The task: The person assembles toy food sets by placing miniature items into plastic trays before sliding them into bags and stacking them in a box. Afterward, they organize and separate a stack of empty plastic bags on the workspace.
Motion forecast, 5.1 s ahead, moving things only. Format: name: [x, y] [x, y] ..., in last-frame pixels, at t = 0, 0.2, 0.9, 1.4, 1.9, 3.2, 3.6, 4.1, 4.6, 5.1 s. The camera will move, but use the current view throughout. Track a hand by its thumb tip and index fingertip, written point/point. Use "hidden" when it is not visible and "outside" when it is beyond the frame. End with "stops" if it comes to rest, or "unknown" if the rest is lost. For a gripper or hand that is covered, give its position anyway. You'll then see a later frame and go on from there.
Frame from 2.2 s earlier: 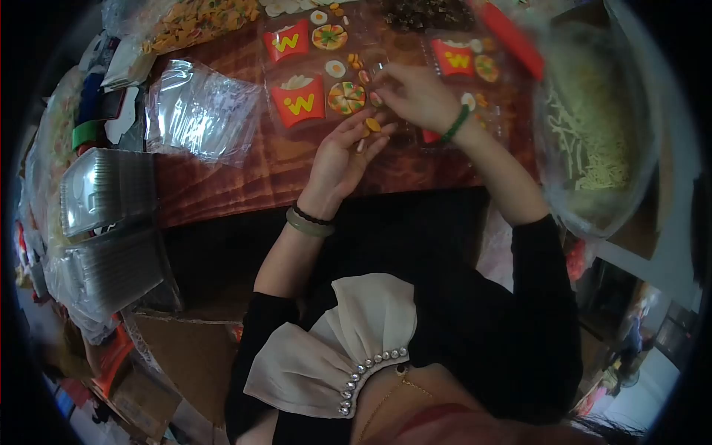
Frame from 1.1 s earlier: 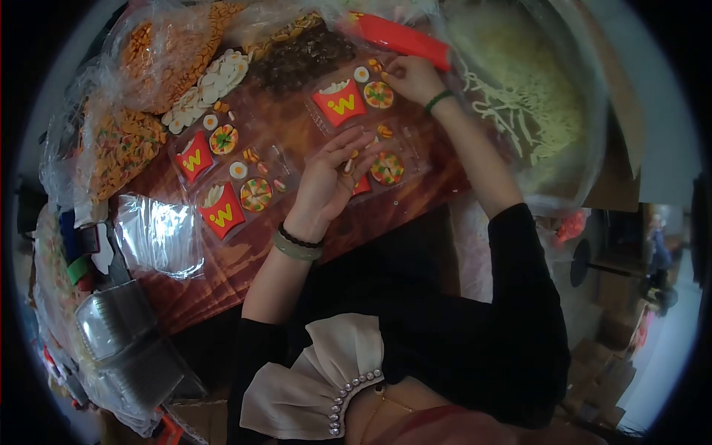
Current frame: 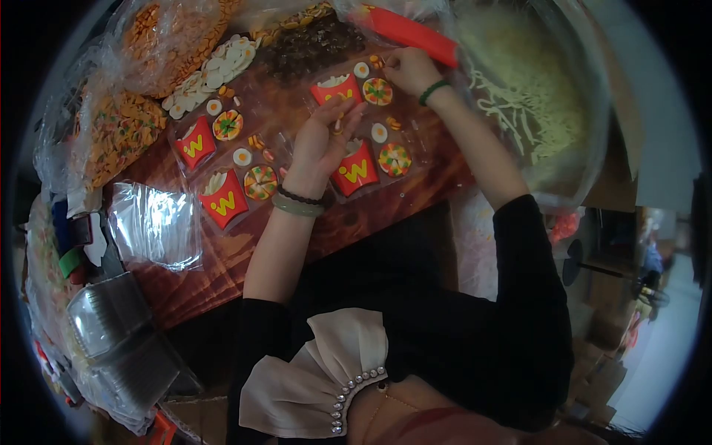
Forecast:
handful of miniature hot dogs: [337, 126] [339, 125] [394, 184] [395, 191] [389, 202] hidden hidden hidden hidden hidden
handful of brown miniature cola bottles: hidden hidden hidden hidden hidden hidden hidden [315, 27] [310, 41] [282, 160]
left hand: [336, 108]/[339, 97] [331, 103]/[343, 96] [397, 162]/[412, 150] [398, 170]/[407, 157] [391, 180]/[399, 167] outside [324, 32]/[320, 23] [327, 24]/[315, 19] [284, 9]/[298, 18] [260, 144]/[276, 133]
right hand: [388, 70]/[387, 62] [388, 69]/[384, 59] [411, 165]/[401, 156] [423, 145]/[421, 136] [410, 119]/[408, 110] [453, 134]/[452, 120] [456, 143]/[456, 129] [457, 143]/[457, 130] [350, 60]/[348, 32] [289, 138]/[279, 129]

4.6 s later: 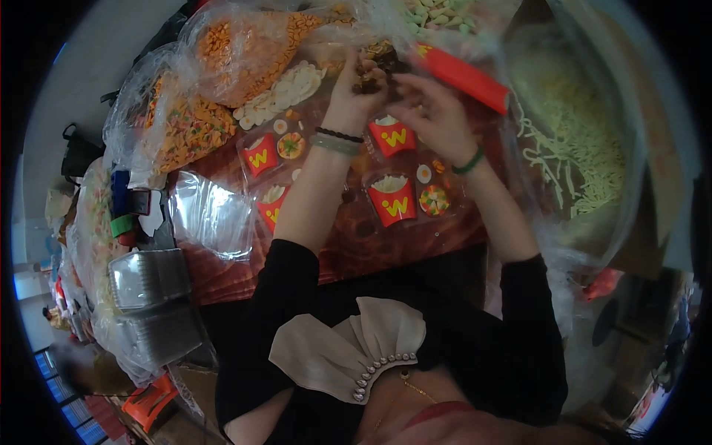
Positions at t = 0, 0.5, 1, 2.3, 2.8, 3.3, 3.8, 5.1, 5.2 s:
handful of brown miniature cola bottles: [368, 81] [332, 189] [320, 243] [317, 241] [318, 244] [327, 245] [321, 245] [325, 245] [319, 243]
left hand: [345, 48]/[357, 59] [315, 171]/[330, 165] [315, 226]/[326, 215] [309, 222]/[313, 212] [309, 226]/[316, 215] [321, 226]/[331, 216] [317, 222]/[324, 213] [318, 224]/[328, 217] [309, 224]/[322, 215]
right hand: [397, 110]/[396, 82] [338, 173]/[332, 163] [324, 227]/[316, 216] [339, 192]/[343, 188] [343, 186]/[343, 183] [320, 217]/[321, 213] [339, 196]/[342, 191] [331, 210]/[329, 206] [334, 193]/[332, 188]

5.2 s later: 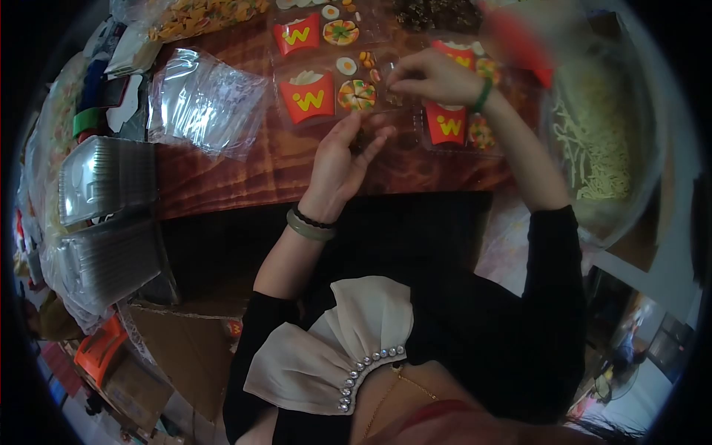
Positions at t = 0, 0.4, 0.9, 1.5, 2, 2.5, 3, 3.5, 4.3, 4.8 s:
handful of brown miniature cola bottles: [359, 142] [355, 141] [384, 143] [432, 153] [464, 162] [460, 168] [466, 165] [481, 160] [480, 150] [479, 137]
left hand: [357, 115]/[371, 111] [348, 116]/[364, 109] [383, 113]/[406, 108] [443, 126]/[457, 122] [476, 135]/[488, 140] [472, 150]/[478, 144] [476, 140]/[488, 140] [485, 129]/[499, 140] [492, 125]/[497, 126] [488, 110]/[497, 115]
right hand: [397, 89]/[391, 84] [394, 95]/[394, 89] [408, 124]/[405, 118] [460, 135]/[449, 127] [491, 145]/[484, 131] [503, 139]/[504, 134] [509, 152]/[508, 144] [495, 150]/[491, 142] [513, 80]/[512, 78] [507, 83]/[508, 77]

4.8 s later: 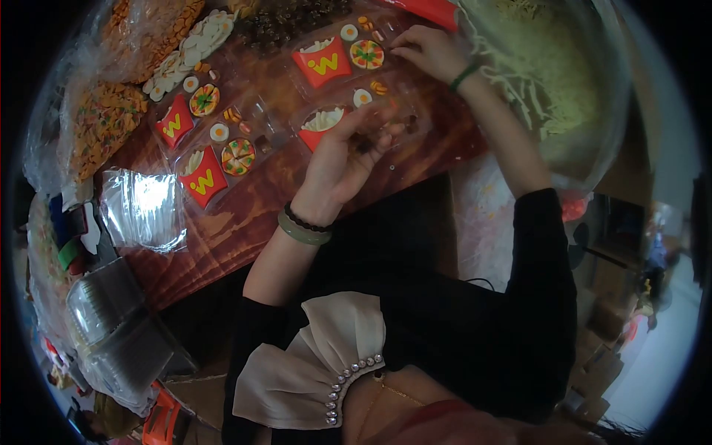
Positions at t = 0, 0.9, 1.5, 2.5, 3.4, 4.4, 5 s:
handful of brown miniature cola bottles: [364, 142] [349, 167] [253, 176] [187, 152] hidden hidden hidden
left hand: [359, 108]/[379, 104] [328, 132]/[356, 122] [238, 153]/[250, 138] [174, 136]/[182, 119] [146, 77]/[157, 64] outside outside
right hand: [396, 51]/[395, 43] [351, 163]/[342, 152] [237, 141]/[236, 132] [222, 81]/[221, 75] [227, 88]/[223, 83] outside outside

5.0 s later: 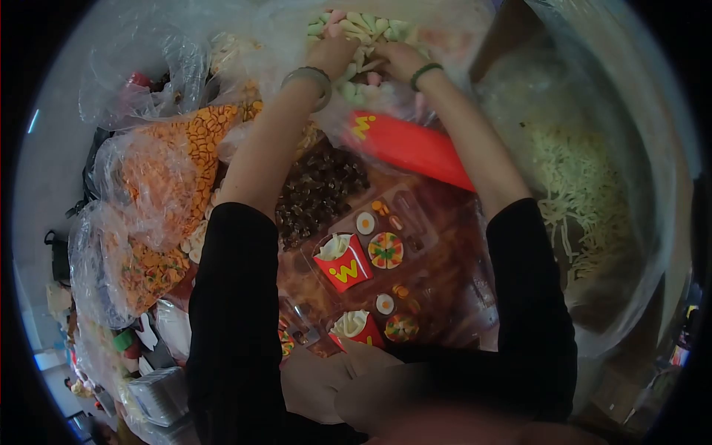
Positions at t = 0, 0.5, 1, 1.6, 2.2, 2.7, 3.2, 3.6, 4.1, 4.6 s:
cream miniature ice cream cone: hidden [389, 149] [403, 203] [403, 203] [406, 198] [407, 220] stops
cream miniature ice cream cone: hidden [391, 136] [438, 193] [420, 297] stops
green miniature ice cream cone: hidden hidden [261, 221] [301, 351] [294, 355] [303, 366] [225, 274] [241, 274] [223, 264] hidden
pink miniature ice cream cone: hidden hidden [319, 217] [341, 347] [325, 361] [344, 373] [255, 319] [287, 307] [290, 313] [290, 313]
left hand: [341, 57]/[349, 44] [324, 65]/[324, 61] [263, 230]/[280, 218] [291, 363]/[307, 352] [285, 366]/[297, 355] [298, 368]/[308, 361] [233, 335]/[224, 323] [299, 331]/[298, 324] [285, 396]/[272, 394] [245, 420]/[235, 420]
right hand: [379, 62]/[370, 53] [387, 166]/[392, 150] [434, 221]/[438, 208] [432, 321]/[443, 314] [400, 192]/[410, 182] [298, 376]/[281, 357] [228, 287]/[228, 266] [257, 279]/[249, 261] [236, 264]/[225, 257] [237, 239]/[231, 238]

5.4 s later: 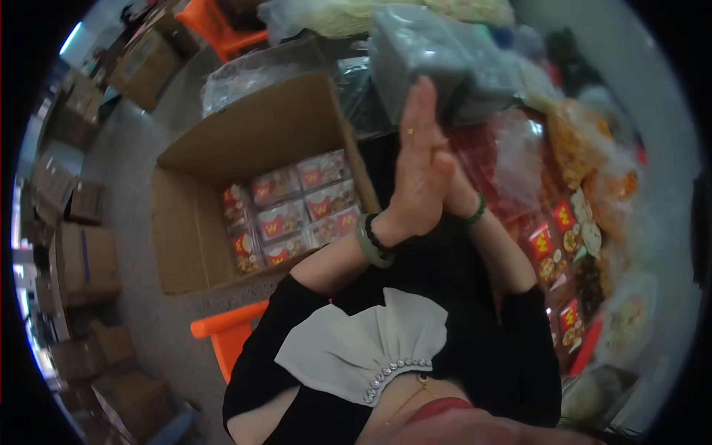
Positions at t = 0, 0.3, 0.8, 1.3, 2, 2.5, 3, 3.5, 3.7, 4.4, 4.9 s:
clear tray of miniature fast food: [547, 259] [547, 259] [547, 259] [547, 259] [547, 259] [547, 259] [547, 259] [539, 256] [539, 258] [534, 248] [533, 238]
clear plastic tray lid: hidden [473, 49] [476, 51] [476, 51] [542, 160] [569, 251] [545, 256] [540, 253] [539, 255] [535, 245] [534, 235]
clear plastic bag: [517, 158] [517, 158] [517, 158] [517, 158] [517, 158] [517, 158] [517, 158] [518, 158] [513, 158] [522, 168] [529, 174]
left hand: [438, 145]/[429, 100] [458, 106]/[451, 66] [438, 78]/[447, 57] [438, 76]/[448, 56] [530, 85]/[499, 31] [563, 224]/[561, 218] [517, 203]/[523, 190] [531, 201]/[524, 186] [519, 193]/[517, 186] [520, 220]/[529, 220] [520, 223]/[520, 221]
right hand: [441, 145]/[422, 101] [481, 51]/[488, 44] [474, 66]/[483, 70] [476, 67]/[483, 70] [579, 110]/[576, 114] [551, 268]/[590, 227] [528, 278]/[559, 242] [521, 268]/[552, 238] [525, 271]/[551, 238] [521, 256]/[549, 222] [520, 245]/[547, 224]

